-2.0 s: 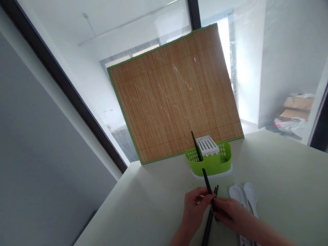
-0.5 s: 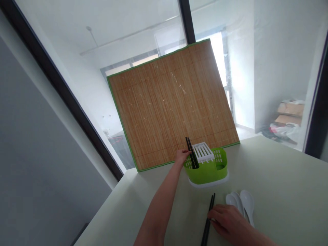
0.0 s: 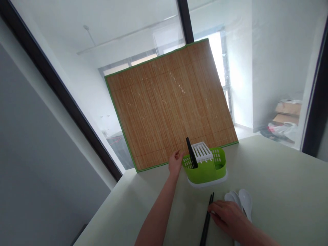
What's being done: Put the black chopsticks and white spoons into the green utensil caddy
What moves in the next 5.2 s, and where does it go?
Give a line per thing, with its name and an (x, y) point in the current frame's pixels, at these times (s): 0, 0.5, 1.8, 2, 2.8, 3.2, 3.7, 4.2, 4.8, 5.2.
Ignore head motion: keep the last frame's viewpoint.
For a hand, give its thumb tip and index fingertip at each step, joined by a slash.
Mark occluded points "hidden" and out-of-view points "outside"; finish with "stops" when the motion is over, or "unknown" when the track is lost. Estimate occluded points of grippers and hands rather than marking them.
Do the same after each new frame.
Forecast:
pair of black chopsticks: (208, 220) (206, 223) (196, 208) (198, 207) (200, 209) (201, 212) (171, 159) (184, 151) (190, 153) (191, 154)
left hand: (184, 154)/(181, 153) (214, 236)/(206, 224) (205, 209)/(203, 210) (205, 210)/(204, 207) (205, 214)/(207, 214) (203, 212)/(206, 211) (175, 157)/(173, 154) (185, 146)/(183, 147) (191, 153)/(189, 154) (192, 145)/(191, 147)
right hand: (214, 213)/(210, 214) (215, 205)/(211, 205) (211, 231)/(209, 231) (210, 229)/(207, 231) (211, 233)/(209, 234) (211, 232)/(212, 235) (213, 229)/(206, 224) (214, 230)/(208, 230) (213, 229)/(212, 233) (212, 229)/(211, 232)

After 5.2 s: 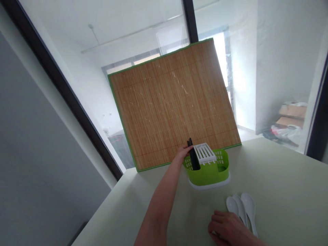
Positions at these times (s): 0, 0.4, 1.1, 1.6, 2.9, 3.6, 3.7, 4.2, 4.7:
white plastic spoon: (233, 207) (233, 207) (233, 207) (233, 207) (207, 200) (188, 158) (190, 159) stops
white plastic spoon: (241, 211) (241, 211) (241, 211) (241, 211) (241, 211) (241, 211) (241, 211) (241, 211) (251, 233)
left hand: (194, 146)/(193, 148) (195, 147)/(193, 149) (194, 149)/(193, 153) (188, 180)/(187, 174) (199, 181)/(199, 180) (184, 149)/(183, 149) (185, 151)/(185, 152) (182, 155)/(177, 151) (207, 196)/(207, 189)
right hand: (214, 233)/(214, 237) (215, 233)/(215, 238) (215, 229)/(214, 233) (231, 191)/(230, 188) (228, 197)/(222, 193) (234, 182)/(232, 182) (234, 183)/(232, 183) (236, 188)/(236, 191) (236, 197)/(238, 200)

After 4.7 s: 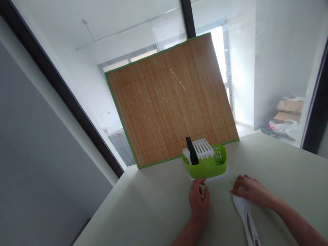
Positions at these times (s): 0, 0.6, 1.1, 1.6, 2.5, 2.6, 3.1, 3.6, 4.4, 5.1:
white plastic spoon: (244, 218) (231, 211) (223, 215) (188, 164) (187, 156) stops
white plastic spoon: (251, 218) (251, 218) (251, 218) (251, 218) (251, 218) (251, 218) (251, 218) (238, 208) hidden (181, 152)
left hand: (205, 188)/(205, 182) (213, 192)/(214, 188) (219, 197)/(220, 193) (179, 155)/(178, 153) (181, 150)/(180, 149) (181, 151)/(181, 150) (187, 169)/(186, 162) (217, 195)/(218, 186) (214, 191)/(215, 190) (172, 146)/(171, 145)
right hand: (232, 189)/(235, 191) (227, 183)/(227, 186) (227, 196)/(219, 187) (232, 180)/(227, 176) (238, 171)/(237, 172) (238, 171)/(237, 173) (238, 178)/(243, 185) (233, 182)/(232, 184) (231, 197)/(225, 187) (226, 195)/(220, 187)

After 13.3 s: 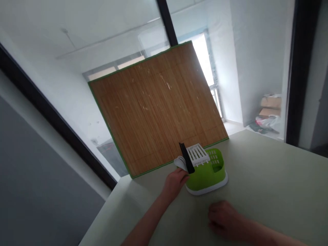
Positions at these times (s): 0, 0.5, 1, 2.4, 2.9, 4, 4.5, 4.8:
white plastic spoon: hidden hidden hidden (175, 172) (167, 167) (203, 211) (114, 241) outside
white plastic spoon: hidden hidden hidden (173, 172) (166, 167) (201, 212) (112, 240) outside
white plastic spoon: hidden hidden hidden (172, 173) (164, 167) (199, 212) (111, 239) outside
green utensil caddy: (206, 172) (201, 174) (197, 174) stops
left hand: (189, 177)/(188, 177) (184, 182)/(184, 182) (181, 182)/(181, 183) (176, 168)/(178, 166) (166, 157)/(168, 155) (205, 209)/(209, 211) (119, 241)/outside outside

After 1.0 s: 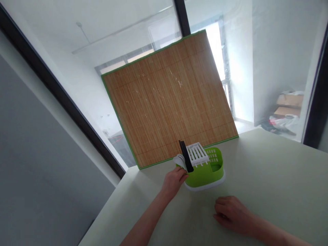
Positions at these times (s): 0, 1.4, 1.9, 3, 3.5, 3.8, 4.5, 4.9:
white plastic spoon: hidden (183, 164) (178, 158) (210, 204) (124, 221) (113, 232) (114, 230) (112, 239)
white plastic spoon: hidden (182, 164) (177, 157) (208, 204) (123, 220) (111, 231) (109, 231) (106, 240)
white plastic spoon: hidden (181, 165) (176, 157) (206, 204) (122, 219) (109, 231) (105, 232) (101, 241)
left hand: (187, 176)/(187, 176) (182, 162)/(185, 160) (173, 150)/(175, 149) (210, 202)/(214, 206) (128, 222)/(126, 236) (114, 238)/outside (113, 235)/outside (141, 194)/(137, 191)

